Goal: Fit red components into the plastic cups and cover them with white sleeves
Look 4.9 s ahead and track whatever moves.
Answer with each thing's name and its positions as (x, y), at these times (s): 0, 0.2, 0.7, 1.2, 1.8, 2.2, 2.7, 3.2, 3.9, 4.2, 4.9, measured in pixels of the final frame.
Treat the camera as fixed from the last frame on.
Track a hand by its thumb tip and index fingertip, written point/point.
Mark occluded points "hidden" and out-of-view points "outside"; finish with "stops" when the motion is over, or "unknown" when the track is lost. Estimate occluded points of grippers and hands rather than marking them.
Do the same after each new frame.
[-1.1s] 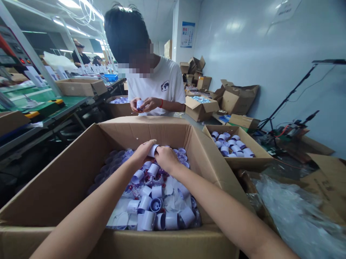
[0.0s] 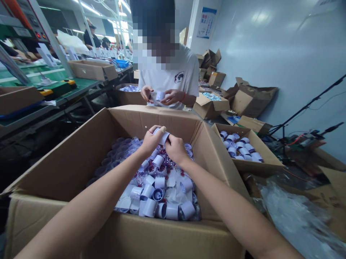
white plastic cup: (162, 137) (162, 135) (160, 137) (162, 135) (160, 138) (159, 132) (146, 127) (148, 129) (155, 132) stops
small red component with wire: hidden hidden hidden hidden hidden hidden (176, 130) (177, 127) (169, 133) (164, 141) (163, 134)
left hand: (166, 129)/(163, 132) (166, 128)/(163, 129) (164, 128)/(162, 134) (164, 127)/(164, 130) (162, 130)/(160, 135) (162, 125)/(162, 127) (146, 117)/(147, 122) (146, 120)/(154, 125) (152, 118)/(159, 125) (151, 117)/(159, 124) (153, 118)/(159, 118)
right hand: (165, 140)/(161, 142) (164, 137)/(160, 140) (163, 140)/(160, 142) (163, 139)/(160, 142) (161, 141)/(159, 142) (160, 135)/(157, 140) (170, 130)/(170, 134) (174, 130)/(174, 124) (170, 136)/(164, 129) (164, 142)/(158, 136) (164, 138)/(159, 132)

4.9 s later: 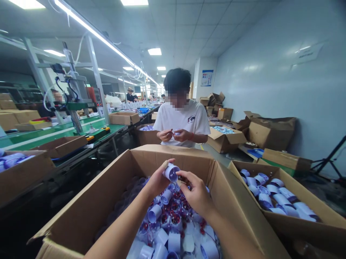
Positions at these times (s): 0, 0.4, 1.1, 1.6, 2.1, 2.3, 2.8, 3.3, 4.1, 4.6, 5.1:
white plastic cup: (172, 172) (174, 171) (173, 173) (171, 172) (173, 174) (173, 175) (175, 176) (174, 179) (173, 177) hidden hidden
left hand: (169, 161)/(174, 160) (171, 163)/(175, 159) (169, 166)/(172, 157) (167, 167)/(170, 152) (169, 168)/(172, 158) (169, 169)/(173, 158) (170, 170)/(176, 164) (169, 171)/(175, 166) (170, 170)/(174, 161) unknown
right hand: (179, 182)/(174, 175) (181, 178)/(179, 171) (184, 179)/(180, 175) (177, 182)/(175, 177) (178, 178)/(173, 182) (177, 178)/(174, 184) (180, 178)/(180, 171) (175, 181)/(176, 172) (172, 180)/(174, 169) (215, 154)/(214, 157) (178, 178)/(178, 174)

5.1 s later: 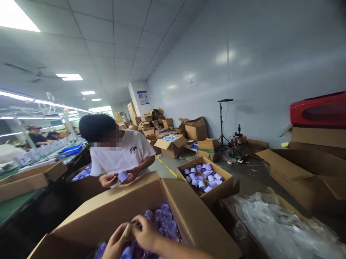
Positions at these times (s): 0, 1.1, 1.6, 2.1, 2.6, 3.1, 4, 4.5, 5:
right hand: (131, 228)/(130, 224) (142, 229)/(133, 246) unknown

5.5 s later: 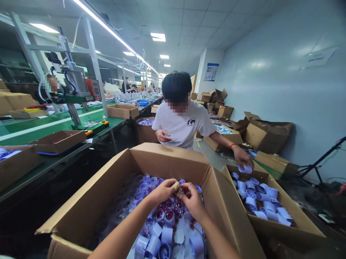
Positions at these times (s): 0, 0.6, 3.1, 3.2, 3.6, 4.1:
left hand: (183, 185)/(178, 191) (184, 190)/(177, 187) (166, 195)/(168, 196) (166, 196)/(167, 196) (168, 205)/(175, 180) (174, 195)/(177, 180)

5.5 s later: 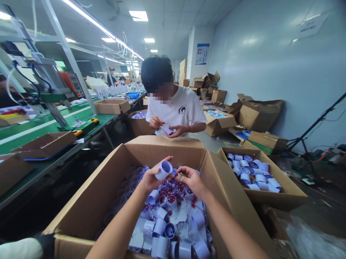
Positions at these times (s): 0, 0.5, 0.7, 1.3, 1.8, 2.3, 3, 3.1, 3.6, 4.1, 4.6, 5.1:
white plastic cup: (164, 170) (163, 167) (166, 167) (165, 168) (168, 169) (171, 171) (175, 171) (175, 171) (176, 172) (176, 172) (177, 177) (178, 181)
small red component with wire: (179, 176) (185, 179) (180, 183) (175, 183) (176, 180) (181, 174) hidden hidden hidden hidden hidden hidden
left hand: (161, 170)/(170, 157) (158, 163)/(163, 162) (160, 159)/(167, 160) (163, 160)/(169, 160) (164, 163)/(169, 159) (168, 172)/(173, 162) (172, 175)/(175, 161) (172, 174)/(175, 161) (172, 173)/(176, 162) (172, 173)/(177, 162) (176, 173)/(179, 168) (179, 173)/(179, 172)
right hand: (176, 177)/(177, 173) (185, 182)/(184, 175) (177, 187)/(177, 181) (174, 187)/(173, 182) (174, 184)/(173, 180) (179, 174)/(177, 172) (181, 174)/(176, 170) (181, 174)/(176, 170) (180, 173)/(176, 172) (181, 175)/(176, 174) (179, 178)/(181, 172) (179, 181)/(178, 180)

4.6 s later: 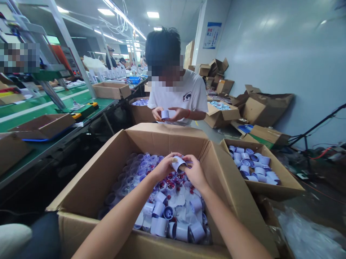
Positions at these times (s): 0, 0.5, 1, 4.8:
white plastic cup: (179, 165) (179, 169) (178, 168) (166, 151)
left hand: (178, 161)/(181, 157) (181, 162)/(181, 160) (183, 163)/(181, 161) (162, 143)/(164, 146)
right hand: (180, 166)/(182, 160) (181, 169)/(179, 168) (176, 166)/(180, 167) (175, 227)/(176, 226)

